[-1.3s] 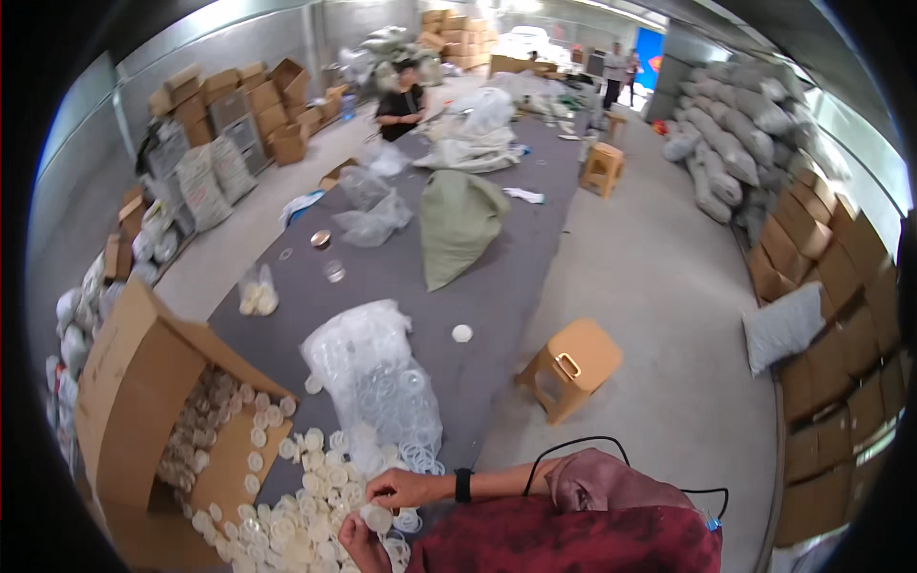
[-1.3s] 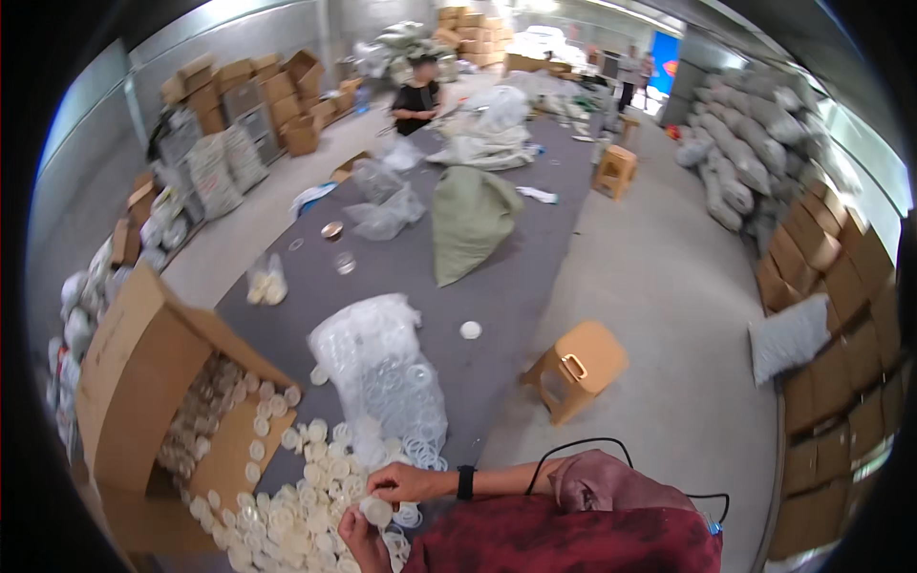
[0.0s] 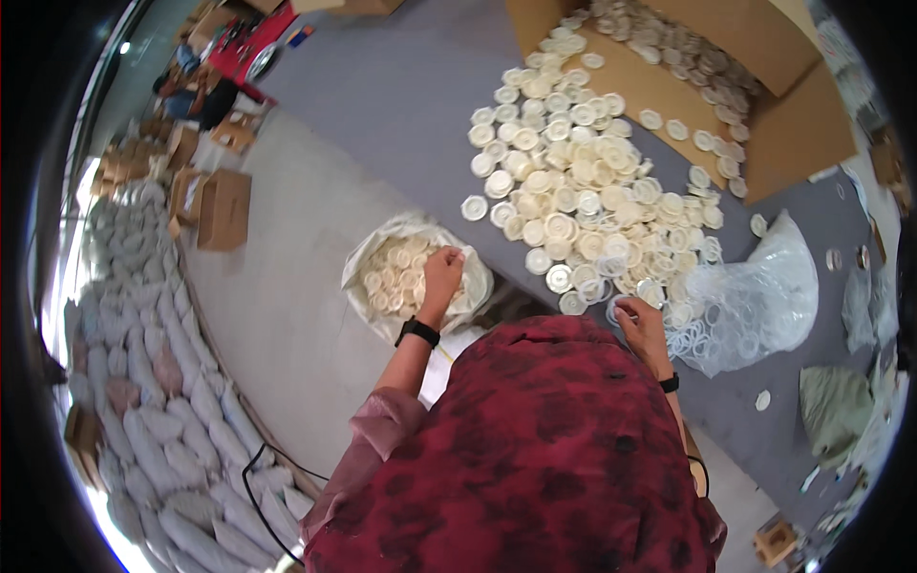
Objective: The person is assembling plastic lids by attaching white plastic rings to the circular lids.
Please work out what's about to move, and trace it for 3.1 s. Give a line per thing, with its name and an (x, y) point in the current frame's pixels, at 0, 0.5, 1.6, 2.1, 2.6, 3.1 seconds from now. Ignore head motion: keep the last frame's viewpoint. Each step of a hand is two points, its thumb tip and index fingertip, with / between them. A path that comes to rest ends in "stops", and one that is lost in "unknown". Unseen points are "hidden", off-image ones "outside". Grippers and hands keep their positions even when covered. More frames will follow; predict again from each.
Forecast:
left hand: (461, 258)/(460, 257) (423, 310)/(416, 310) (639, 384)/(642, 387) (678, 469)/(678, 468) (663, 470)/(664, 471) (654, 471)/(657, 474)
right hand: (615, 312)/(615, 303) (601, 309)/(600, 303) (595, 401)/(587, 391) (616, 443)/(609, 431) (587, 502)/(587, 490) (634, 510)/(638, 494)

